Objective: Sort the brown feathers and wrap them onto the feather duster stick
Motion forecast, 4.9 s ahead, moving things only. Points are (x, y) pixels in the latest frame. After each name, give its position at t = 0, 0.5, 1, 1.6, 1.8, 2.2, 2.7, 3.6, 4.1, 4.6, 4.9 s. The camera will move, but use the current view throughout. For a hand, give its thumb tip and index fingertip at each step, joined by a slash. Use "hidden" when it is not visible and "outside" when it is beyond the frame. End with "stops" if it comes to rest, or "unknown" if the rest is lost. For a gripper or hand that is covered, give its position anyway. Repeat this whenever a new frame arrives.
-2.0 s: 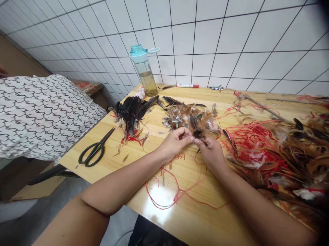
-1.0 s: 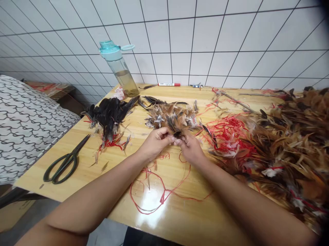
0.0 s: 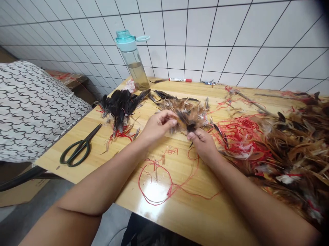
feather duster stick with brown feathers: (191, 126) (197, 122) (198, 121) (200, 120) (200, 119) (200, 119) (193, 123) (196, 123) (198, 122) (192, 125) (192, 125)
brown feather with pale fluff: hidden hidden hidden (177, 133) (177, 135) (179, 136) (183, 125) hidden hidden hidden hidden
left hand: (178, 123)/(176, 121) (174, 132)/(170, 131) (175, 125)/(173, 125) (171, 130)/(174, 128) (170, 131)/(172, 132) (174, 141)/(171, 142) (190, 133)/(182, 133) (172, 121)/(171, 122) (173, 128)/(171, 130) (185, 133)/(182, 133) (186, 132)/(183, 132)
right hand: (188, 133)/(188, 140) (190, 130)/(190, 137) (191, 129)/(191, 136) (193, 127)/(193, 136) (193, 127)/(193, 136) (193, 128)/(192, 136) (189, 131)/(188, 138) (190, 131)/(188, 136) (191, 129)/(189, 135) (186, 134)/(186, 138) (185, 135)/(186, 138)

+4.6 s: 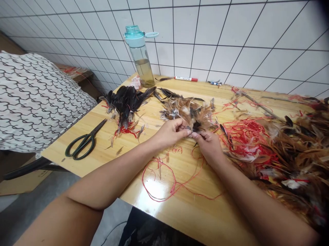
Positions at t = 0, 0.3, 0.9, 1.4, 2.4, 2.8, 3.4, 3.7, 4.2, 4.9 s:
feather duster stick with brown feathers: (198, 124) (198, 125) (195, 125) (206, 120) stops
brown feather with white base: hidden hidden hidden hidden hidden hidden hidden hidden (185, 123) (193, 125)
left hand: (191, 132)/(188, 132) (192, 132)/(189, 131) (198, 133)/(193, 133) (168, 117)/(168, 117) (169, 117)/(173, 115) (168, 117)/(175, 117) (175, 122)/(180, 121) (175, 116)/(176, 118) (184, 121)/(184, 121) (193, 130)/(189, 129)
right hand: (191, 133)/(191, 138) (191, 135)/(191, 138) (192, 136)/(192, 142) (198, 127)/(199, 134) (197, 128)/(197, 135) stops

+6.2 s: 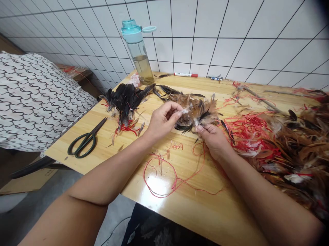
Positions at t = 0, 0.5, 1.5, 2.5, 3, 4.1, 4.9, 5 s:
feather duster stick with brown feathers: (203, 117) (200, 119) (199, 118) (197, 121) (199, 120) (195, 122) (192, 122) (194, 122)
brown feather with white base: (187, 109) (191, 115) (190, 113) hidden hidden hidden hidden hidden
left hand: (183, 115)/(183, 114) (185, 124)/(187, 128) (185, 118)/(187, 113) (195, 132)/(190, 128) (196, 130)/(201, 130) (197, 132)/(193, 131) (192, 129)/(192, 127) (184, 122)/(187, 118)
right hand: (194, 126)/(195, 131) (191, 131)/(193, 136) (193, 127)/(194, 133) (197, 131)/(194, 134) (196, 134)/(190, 133) (195, 135)/(190, 138) (191, 130)/(192, 137) (192, 130)/(193, 136)

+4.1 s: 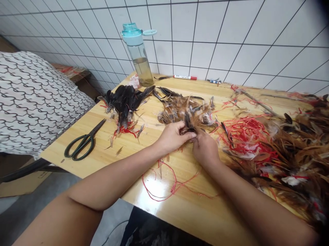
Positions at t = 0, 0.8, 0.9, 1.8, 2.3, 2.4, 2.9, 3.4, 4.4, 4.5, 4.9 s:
feather duster stick with brown feathers: (194, 124) (191, 125) (194, 125) (194, 125) (194, 124) (195, 125) (203, 124) (200, 126) (197, 122) (196, 124) (187, 127)
short red string: hidden (119, 132) (119, 132) (129, 119) (105, 90) (110, 101) (146, 109) (128, 103) hidden hidden hidden
left hand: (196, 135)/(193, 134) (192, 132)/(192, 130) (184, 125)/(187, 121) (129, 118)/(130, 120) (118, 97)/(116, 93) (113, 96)/(111, 92) (150, 107)/(146, 103) (138, 98)/(132, 96) (183, 133)/(181, 137) (181, 133)/(179, 137) (181, 135)/(181, 138)
right hand: (194, 138)/(189, 140) (190, 133)/(191, 139) (192, 133)/(192, 138) (192, 133)/(192, 138) (193, 133)/(194, 139) (193, 133)/(193, 138) (192, 133)/(195, 136) (188, 137)/(192, 136) (191, 129)/(192, 136) (189, 130)/(190, 138) (184, 134)/(188, 142)

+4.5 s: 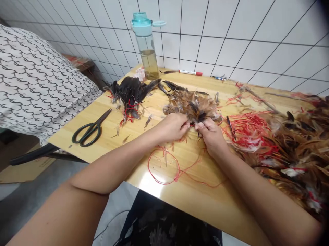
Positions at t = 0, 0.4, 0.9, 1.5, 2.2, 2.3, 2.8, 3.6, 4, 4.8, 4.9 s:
feather duster stick with brown feathers: (203, 115) (194, 118) (205, 114) (206, 113) (206, 113) (205, 114) (204, 114) (210, 112) (208, 111) (207, 112) (205, 113)
short red string: hidden hidden (190, 124) (186, 124) (111, 102) (123, 109) (124, 95) (149, 98) hidden hidden hidden
left hand: (188, 124)/(185, 128) (187, 126)/(187, 129) (183, 124)/(183, 127) (179, 122)/(180, 126) (110, 104)/(112, 107) (121, 107)/(120, 109) (120, 98)/(120, 99) (144, 94)/(145, 97) (193, 114)/(195, 117) (193, 126)/(193, 129) (199, 128)/(199, 132)
right hand: (196, 121)/(196, 129) (191, 125)/(194, 133) (198, 117)/(203, 127) (204, 122)/(204, 128) (204, 123)/(203, 127) (204, 124)/(203, 128) (202, 123)/(201, 128) (204, 119)/(204, 125) unknown

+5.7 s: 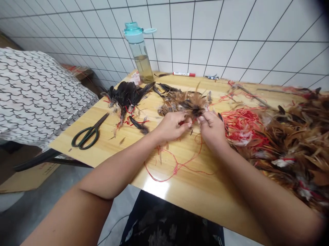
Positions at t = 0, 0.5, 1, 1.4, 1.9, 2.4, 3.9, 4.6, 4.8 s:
feather duster stick with brown feathers: (197, 110) (190, 116) (193, 113) (195, 110) (190, 118) (195, 108) (192, 112) (197, 114) (198, 113)
short red string: (185, 122) (188, 121) (191, 120) (191, 120) (192, 119) (192, 118) hidden (190, 123) (190, 122)
left hand: (192, 124)/(190, 126) (186, 119)/(185, 124) (188, 118)/(185, 120) (194, 124)/(191, 127) (186, 121)/(184, 124) (189, 118)/(188, 121) (194, 122)/(185, 123) (192, 120)/(189, 118) (194, 124)/(191, 119)
right hand: (200, 118)/(198, 125) (191, 127)/(188, 129) (191, 120)/(194, 127) (194, 120)/(196, 126) (190, 129)/(187, 134) (190, 122)/(196, 126) (181, 129)/(184, 131) (191, 126)/(196, 136) (188, 128)/(193, 138)

